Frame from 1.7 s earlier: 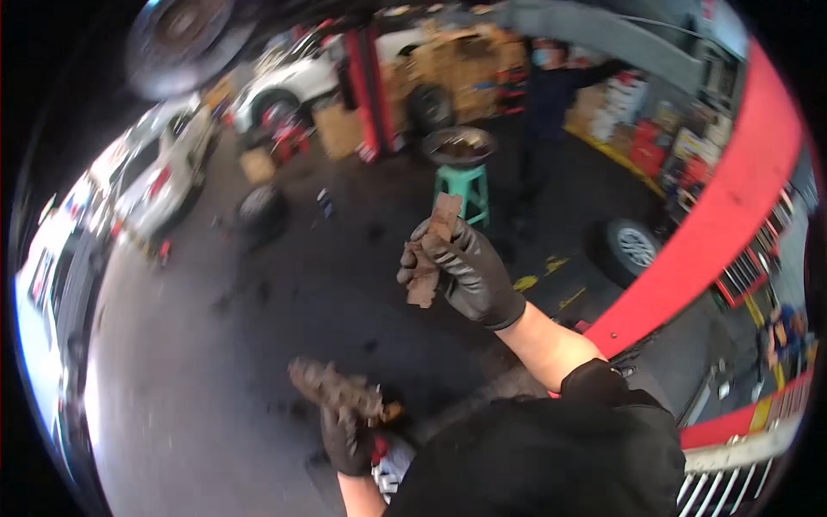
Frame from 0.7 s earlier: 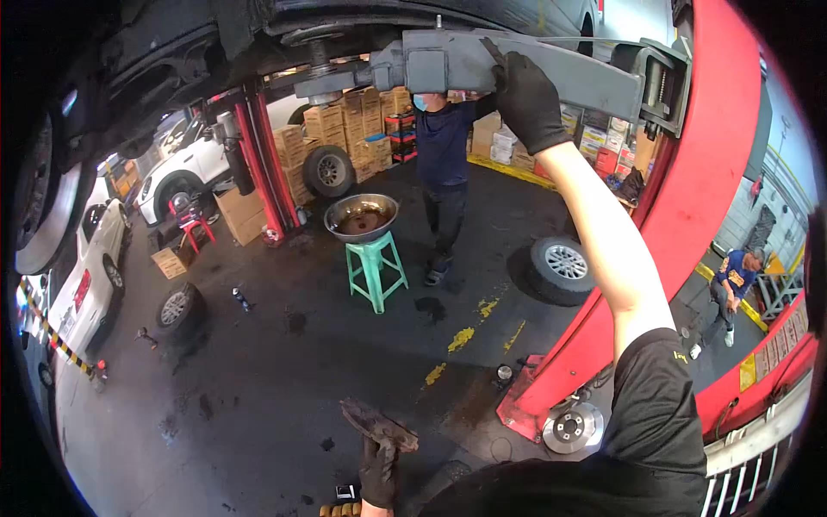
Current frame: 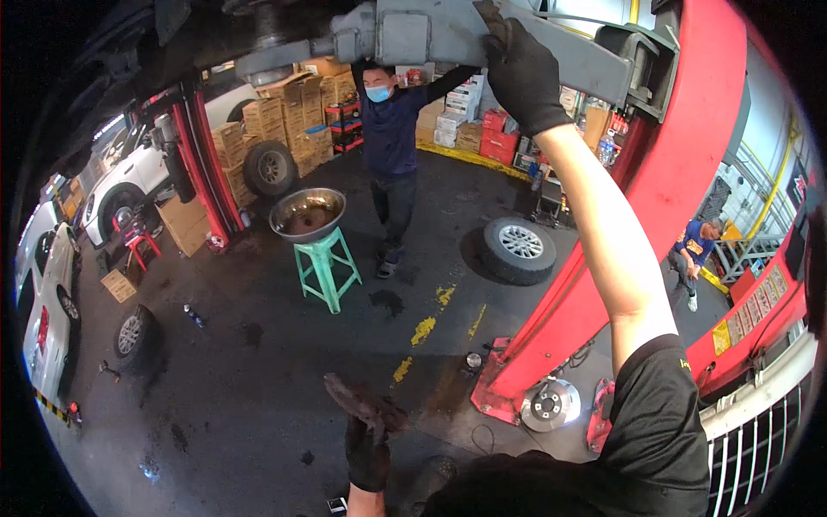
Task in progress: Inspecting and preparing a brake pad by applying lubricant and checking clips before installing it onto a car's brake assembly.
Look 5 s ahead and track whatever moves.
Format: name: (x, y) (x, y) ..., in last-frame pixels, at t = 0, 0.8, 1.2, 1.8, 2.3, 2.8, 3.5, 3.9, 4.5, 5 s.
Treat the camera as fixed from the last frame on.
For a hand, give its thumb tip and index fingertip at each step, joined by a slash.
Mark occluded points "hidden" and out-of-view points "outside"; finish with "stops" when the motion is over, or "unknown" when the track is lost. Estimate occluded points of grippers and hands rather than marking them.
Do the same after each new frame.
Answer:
brake pad: (364, 403) (382, 400) (451, 264) (464, 263) (476, 262) (485, 259) (475, 277) (474, 278) (485, 279) (497, 274)
thin metal brake pad shim: (492, 26) (523, 141) (587, 155) (578, 76) (580, 82) (576, 85) (606, 68) stops
left hand: (383, 418)/(373, 396) (401, 417)/(391, 377) (476, 283)/(459, 246) (463, 269)/(470, 272) (476, 263)/(486, 266) (488, 264)/(496, 261) (478, 284)/(487, 290) (477, 282)/(487, 286) (483, 282)/(495, 286) (496, 279)/(508, 279)
right hand: (485, 37)/(494, 26) (530, 112)/(488, 123) (604, 136)/(554, 128) (576, 80)/(582, 78) (573, 89)/(583, 84) (576, 96)/(581, 85) (602, 59)/(615, 57) (604, 82)/(607, 79) (595, 97)/(607, 86) (597, 106)/(602, 89)

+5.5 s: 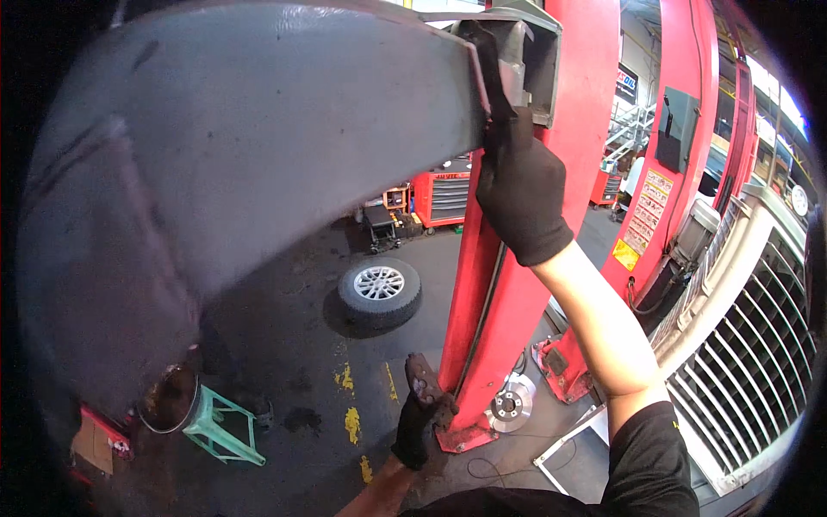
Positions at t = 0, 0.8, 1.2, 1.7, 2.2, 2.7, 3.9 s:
brake pad: (428, 388) (431, 447) (446, 493) outside outside hidden outside
thin metal brake pad shim: (492, 80) (428, 415) (443, 474) outside outside hidden outside
left hand: (441, 402)/(444, 389) (405, 470)/(425, 422) (422, 510)/(439, 461) outside outside unknown
right hand: (487, 144)/(501, 123) (473, 426)/(467, 409) (488, 484)/(473, 474) outside outside unknown

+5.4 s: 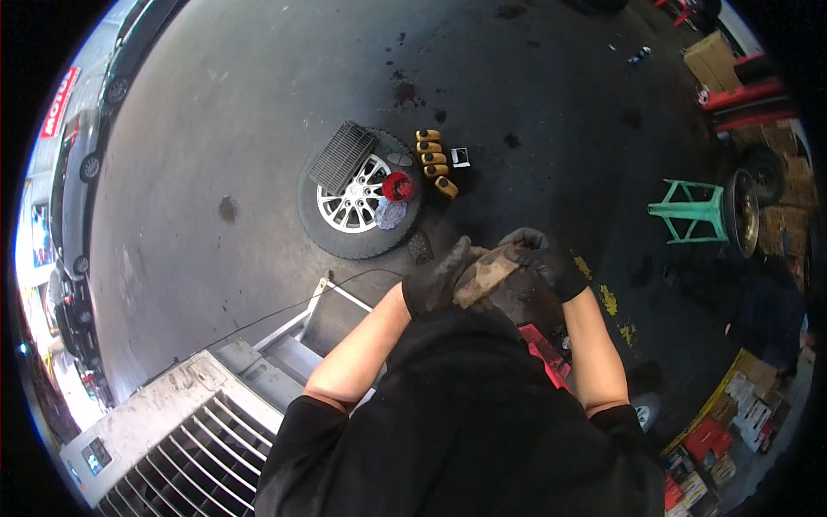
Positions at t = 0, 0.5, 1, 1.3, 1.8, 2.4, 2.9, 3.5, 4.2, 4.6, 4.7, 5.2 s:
brake pad: (483, 275) (386, 236) (391, 217) (397, 214) (385, 217) (353, 195) (384, 231) (432, 305) (426, 318) (404, 347) (406, 348) (400, 359)
thin metal brake pad shim: (487, 278) hidden hidden hidden (384, 217) (354, 193) (388, 229) (436, 302) (431, 314) (412, 342) (414, 343) (404, 355)
left hand: (464, 243)/(492, 258) (386, 231)/(397, 232) (397, 211)/(390, 210) (400, 209)/(396, 209) (378, 208)/(383, 207) (336, 194)/(357, 178) (342, 260)/(394, 185) (420, 384)/(435, 225) (422, 408)/(421, 236) (315, 386)/(418, 262) (330, 401)/(408, 261) (391, 432)/(390, 268)
right hand: (512, 248)/(504, 240) (417, 205)/(416, 205) (404, 198)/(404, 202) (408, 198)/(406, 201) (402, 191)/(400, 194) (381, 173)/(371, 175) (449, 247)/(406, 216) (522, 375)/(466, 296) (515, 416)/(462, 339) (555, 399)/(510, 346) (543, 409)/(498, 361) (498, 401)/(460, 351)

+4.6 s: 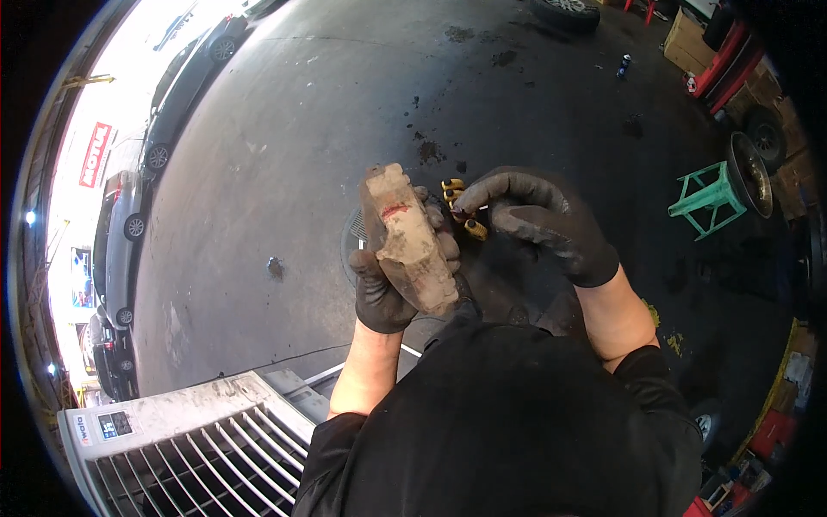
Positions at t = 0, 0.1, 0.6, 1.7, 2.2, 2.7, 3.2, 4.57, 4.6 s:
brake pad: (406, 242) (407, 239) (398, 235) (433, 281) (437, 289) (439, 287) (435, 240) (416, 226) (416, 225)
thin metal brake pad shim: (411, 238) (412, 235) (401, 231) (442, 281) (445, 289) (447, 287) hidden hidden hidden
left hand: (339, 261)/(412, 189) (347, 267)/(405, 189) (388, 276)/(393, 190) (392, 313)/(438, 237) (388, 313)/(442, 245) (386, 304)/(441, 239) (461, 282)/(422, 208) (453, 241)/(394, 201) (452, 241)/(394, 200)
right hand: (501, 217)/(465, 201) (497, 229)/(460, 214) (471, 251)/(440, 226) (488, 235)/(465, 203) (488, 249)/(462, 225) (491, 234)/(464, 214) (514, 215)/(477, 188) (483, 213)/(459, 181) (484, 212)/(461, 181)

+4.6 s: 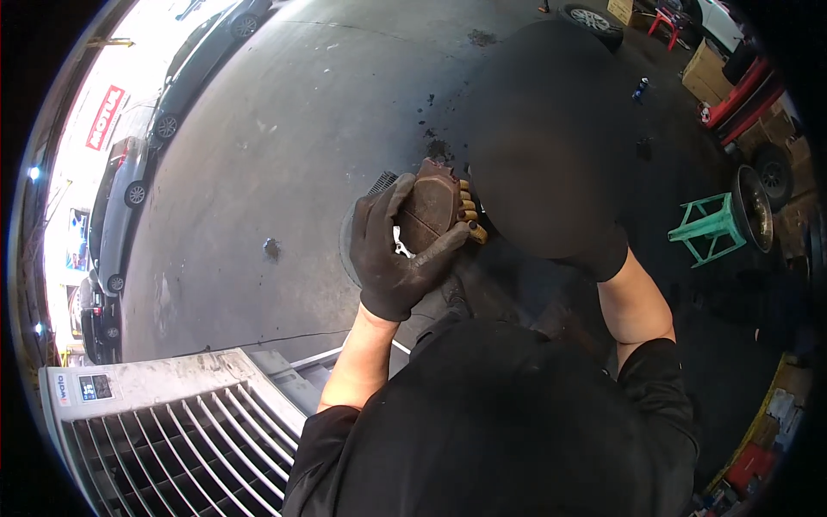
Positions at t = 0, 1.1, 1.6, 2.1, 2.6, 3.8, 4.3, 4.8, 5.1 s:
brake pad: (430, 209) (383, 189) (381, 186) (399, 184) (408, 183) (416, 179) (414, 184) (417, 199) (458, 203)
thin metal brake pad shim: hidden hidden hidden hidden hidden hidden hidden (419, 195) (460, 200)
left hand: (463, 230)/(411, 182) (344, 192)/(380, 178) (345, 194)/(373, 172) (360, 191)/(385, 168) (366, 178)/(399, 170) (373, 173)/(424, 174) (373, 178)/(421, 174) (350, 210)/(420, 142) (400, 237)/(450, 138)
right hand: (501, 202)/(483, 169) (473, 250)/(440, 186) (470, 249)/(452, 177) (500, 239)/(481, 180) (524, 223)/(501, 188) (498, 220)/(484, 185) (504, 220)/(488, 186) (542, 248)/(510, 220) (566, 272)/(537, 244)

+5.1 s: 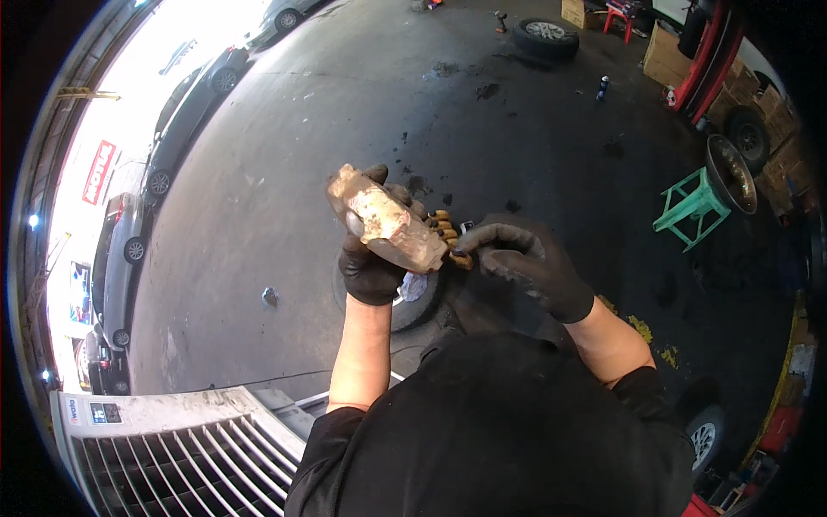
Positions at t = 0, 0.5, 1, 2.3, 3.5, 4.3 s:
brake pad: (385, 220) (433, 153) (418, 89) outside (417, 302) (417, 282)
thin metal brake pad shim: (386, 217) (435, 143) hidden hidden hidden hidden
brake pad: hidden hidden hidden hidden (405, 236) (420, 230)
left hand: (336, 252)/(377, 168) (447, 164)/(419, 132) (440, 86)/(419, 73) outside (420, 295)/(421, 295) (410, 287)/(408, 293)
right hand: (488, 262)/(461, 243) (480, 172)/(476, 126) (445, 94)/(434, 55) outside (431, 232)/(423, 215) (421, 225)/(421, 224)

